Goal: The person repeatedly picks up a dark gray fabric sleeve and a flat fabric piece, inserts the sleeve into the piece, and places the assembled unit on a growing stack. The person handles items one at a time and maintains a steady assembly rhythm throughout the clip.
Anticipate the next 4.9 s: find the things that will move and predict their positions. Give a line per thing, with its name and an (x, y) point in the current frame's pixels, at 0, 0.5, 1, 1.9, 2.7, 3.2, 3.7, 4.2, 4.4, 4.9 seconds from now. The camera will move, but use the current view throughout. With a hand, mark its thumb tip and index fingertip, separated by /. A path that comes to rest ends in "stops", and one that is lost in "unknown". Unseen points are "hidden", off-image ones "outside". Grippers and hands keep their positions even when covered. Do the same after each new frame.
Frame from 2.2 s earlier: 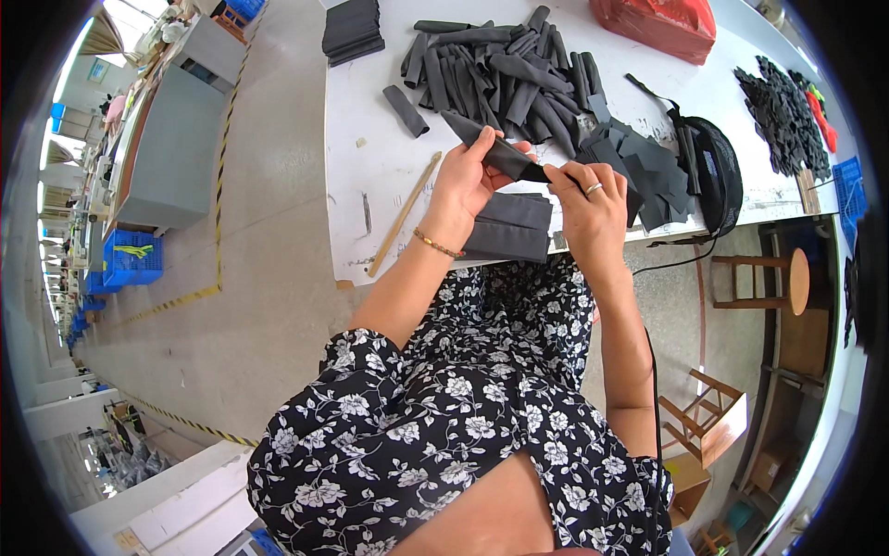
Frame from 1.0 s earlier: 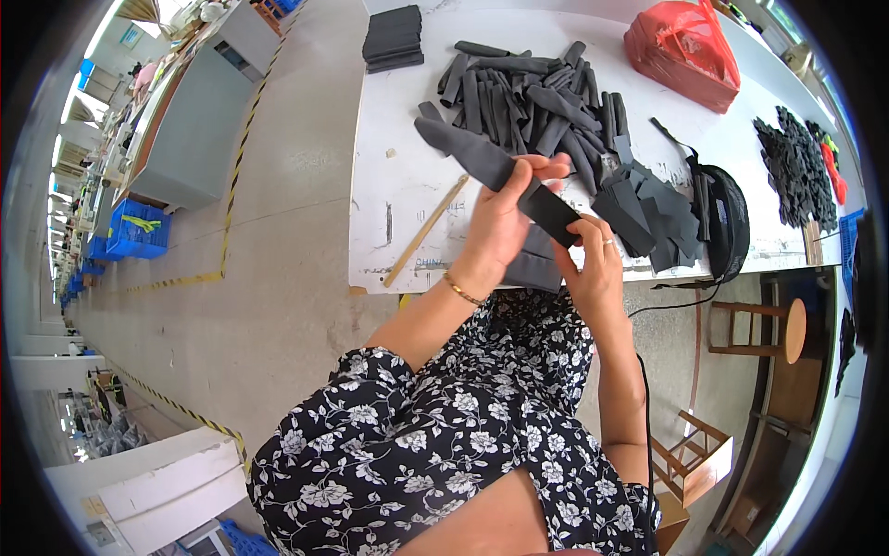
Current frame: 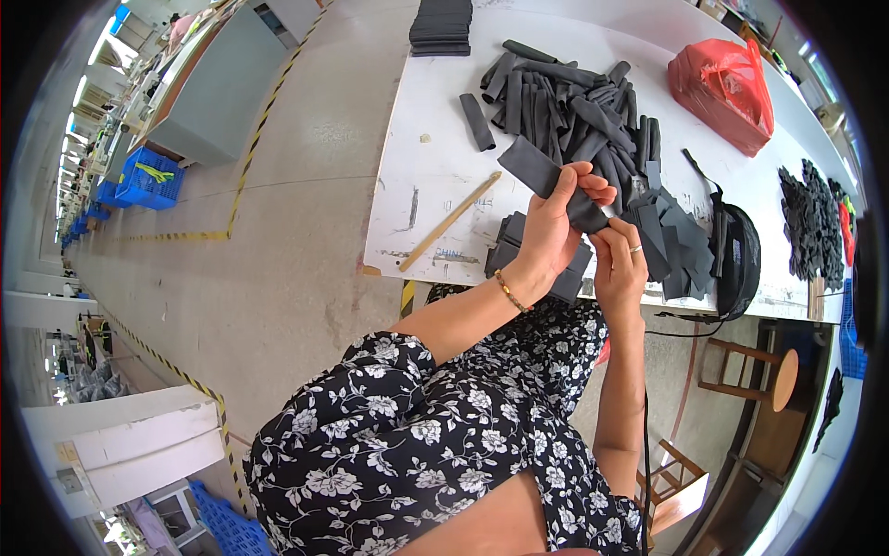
dark gray fabric sleeve: (550, 182) (548, 185) (555, 184) (575, 203) (591, 188) (564, 211) (582, 272) (587, 264) (586, 254) (568, 241)
left hand: (566, 165)/(588, 170) (561, 169)/(584, 172) (565, 166)/(593, 164) (535, 153)/(541, 153) (530, 147)/(539, 148) (550, 178)/(549, 182) (582, 220)/(589, 227) (579, 247)/(580, 255) (573, 215)/(585, 241) (572, 224)/(571, 225)
right hand: (596, 236)/(603, 232) (594, 235)/(599, 232) (614, 225)/(612, 229) (608, 241)/(620, 225) (616, 243)/(618, 224) (607, 260)/(608, 235) (610, 236)/(600, 226) (622, 224)/(608, 222) (628, 226)/(617, 222) (621, 219)/(614, 218)

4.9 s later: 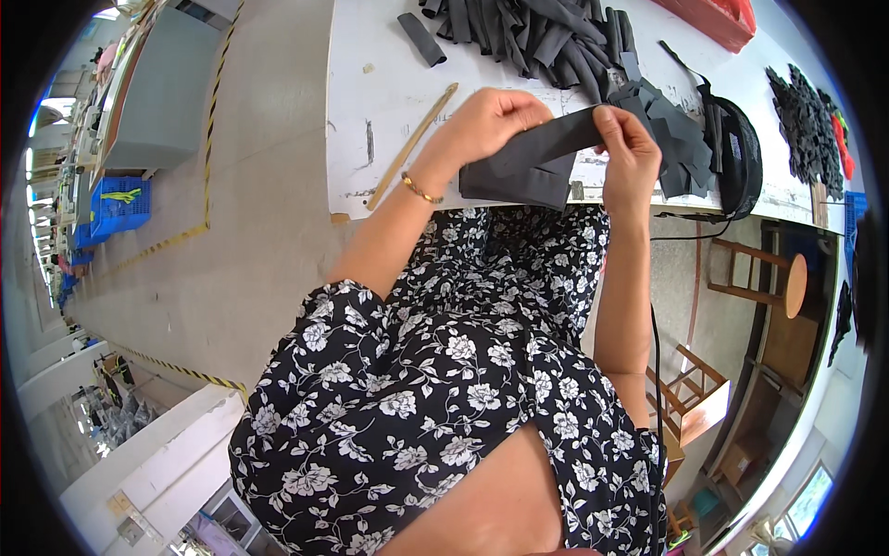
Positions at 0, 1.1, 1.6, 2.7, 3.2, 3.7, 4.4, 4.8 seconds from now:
dark gray fabric sleeve: (421, 39) (413, 39) (444, 55) (513, 78) (505, 66) (494, 66) (499, 72) (509, 74)
flat black insert strip: hidden (630, 151) (632, 144) (614, 134) (603, 122) (567, 140) (580, 122) hidden
left hand: (545, 122)/(545, 125) (412, 34)/(409, 40) (438, 52)/(447, 53) (519, 66)/(522, 65) (533, 75)/(521, 50) (556, 78)/(579, 85) (510, 44)/(537, 43) (529, 56)/(562, 57)
right hand: (602, 110)/(594, 111) (630, 148)/(632, 136) (635, 145)/(637, 132) (582, 130)/(579, 107) (578, 133)/(591, 92) (558, 146)/(573, 117) (574, 139)/(582, 130) (580, 127)/(585, 125)

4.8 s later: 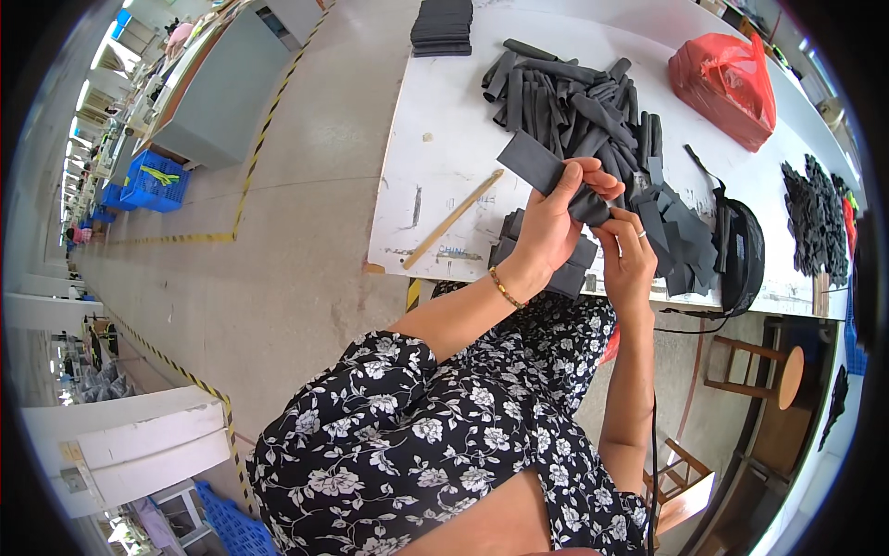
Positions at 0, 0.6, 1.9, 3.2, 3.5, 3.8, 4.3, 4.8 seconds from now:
dark gray fabric sleeve: (551, 178) (561, 173) (551, 265) stops
dark gray fabric sleeve: hidden hidden hidden (509, 140) (528, 153) (544, 161) (537, 163) (547, 171)
flat black insert strip: hidden hidden hidden (610, 212) (602, 231) (588, 212) (616, 227) (615, 220)
left hand: (569, 162)/(596, 166) (552, 146)/(583, 145) (517, 241)/(510, 226) (514, 133)/(520, 136) (546, 149)/(552, 157) (563, 162)/(569, 164) (548, 148)/(561, 160) (563, 160)/(569, 170)
right hand: (600, 228)/(606, 227) (610, 215)/(609, 218) (583, 267)/(591, 264) (597, 229)/(617, 216) (591, 242)/(608, 211) (584, 224)/(597, 205) (604, 233)/(609, 206) (605, 226)/(607, 201)

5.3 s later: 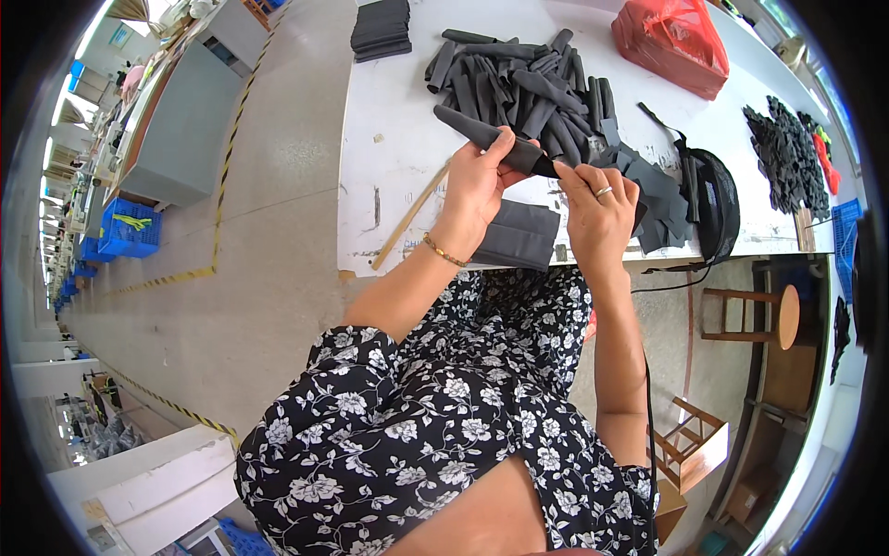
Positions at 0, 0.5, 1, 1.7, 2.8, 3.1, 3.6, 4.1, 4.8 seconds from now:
dark gray fabric sleeve: (489, 138) (467, 121) (481, 140) (465, 138) (474, 155) (488, 161) (487, 162) (481, 153) (498, 179)
flat black insert strip: (583, 183) (543, 180) (534, 195) (518, 194) (541, 198) hidden hidden hidden hidden
left hand: (510, 129)/(513, 134) (525, 137)/(535, 119) (522, 140)/(538, 152) (498, 134)/(513, 134) (476, 125)/(498, 123) (495, 136)/(520, 135) (499, 142)/(524, 141) (482, 129)/(513, 123) (447, 148)/(452, 140)
right hand: (568, 186)/(564, 165) (537, 193)/(552, 155) (522, 196)/(537, 176) (523, 214)/(529, 203) (546, 221)/(553, 212) (544, 206)/(550, 201) (541, 204)/(548, 199) (546, 186)/(551, 195) (553, 190)/(557, 185)

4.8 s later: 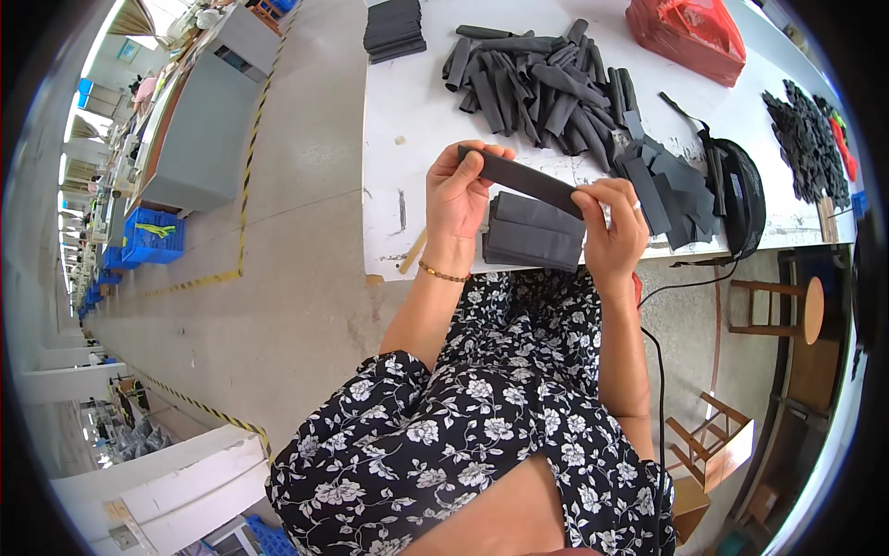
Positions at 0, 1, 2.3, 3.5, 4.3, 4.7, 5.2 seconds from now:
dark gray fabric sleeve: (524, 181) (557, 209) stops
dark gray fabric sleeve: hidden (468, 97) (523, 147) (568, 114) (592, 150) (606, 174) (587, 193)
flat black insert strip: hidden hidden (635, 183) (607, 140) (615, 137) (648, 191) (626, 207)
flat black insert strip: hidden hidden hidden (621, 188) (638, 151) (665, 194) (660, 215)
left hand: (470, 150)/(474, 141) (477, 95)/(468, 107) (540, 149)/(547, 137) (620, 142)/(615, 107) (606, 119)/(613, 102) (627, 230)/(634, 176) (618, 240)/(629, 181)
right hand: (579, 190)/(584, 185) (630, 203)/(651, 191) (643, 185)/(646, 178) (619, 162)/(627, 141) (623, 181)/(660, 143) (643, 216)/(670, 146) (663, 207)/(648, 155)

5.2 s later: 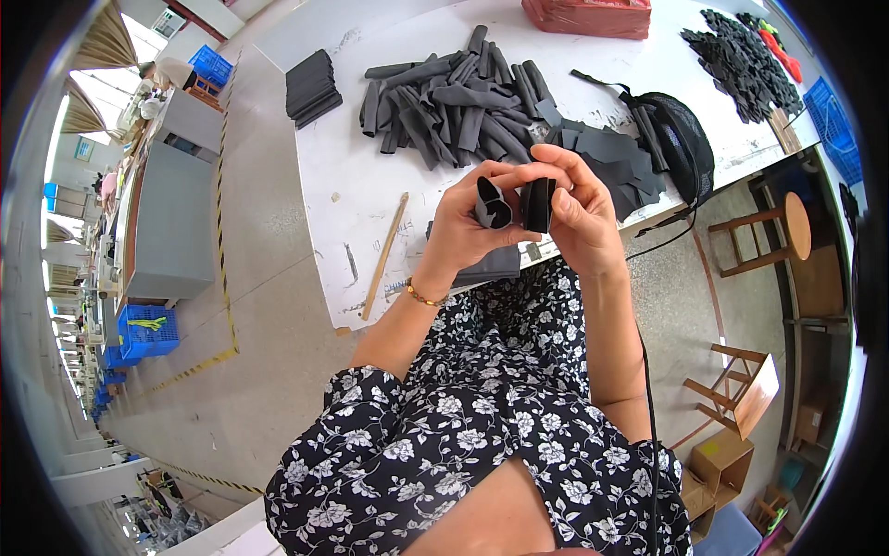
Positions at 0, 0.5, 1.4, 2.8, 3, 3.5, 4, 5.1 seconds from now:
dark gray fabric sleeve: (490, 203) (368, 174) (501, 157) (459, 154) (455, 156) (465, 166) (441, 163) (451, 170)
flat black insert strip: (528, 204) (411, 160) (530, 154) (526, 188) (528, 183) (487, 215) (538, 199) (530, 190)
flat black insert strip: (545, 204) (598, 122) (566, 163) stops
left hand: (535, 238)/(529, 177) (387, 157)/(390, 134) (541, 166)/(534, 146) (481, 153)/(477, 147) (469, 157)/(470, 144) (463, 169)/(477, 157) (441, 158)/(451, 157) (456, 165)/(466, 162)
right hand: (557, 193)/(535, 146) (625, 175)/(635, 139) (546, 185)/(557, 177) (532, 213)/(538, 179) (523, 212)/(530, 175) (500, 235)/(500, 195) (542, 210)/(542, 189) (539, 198)/(534, 180)

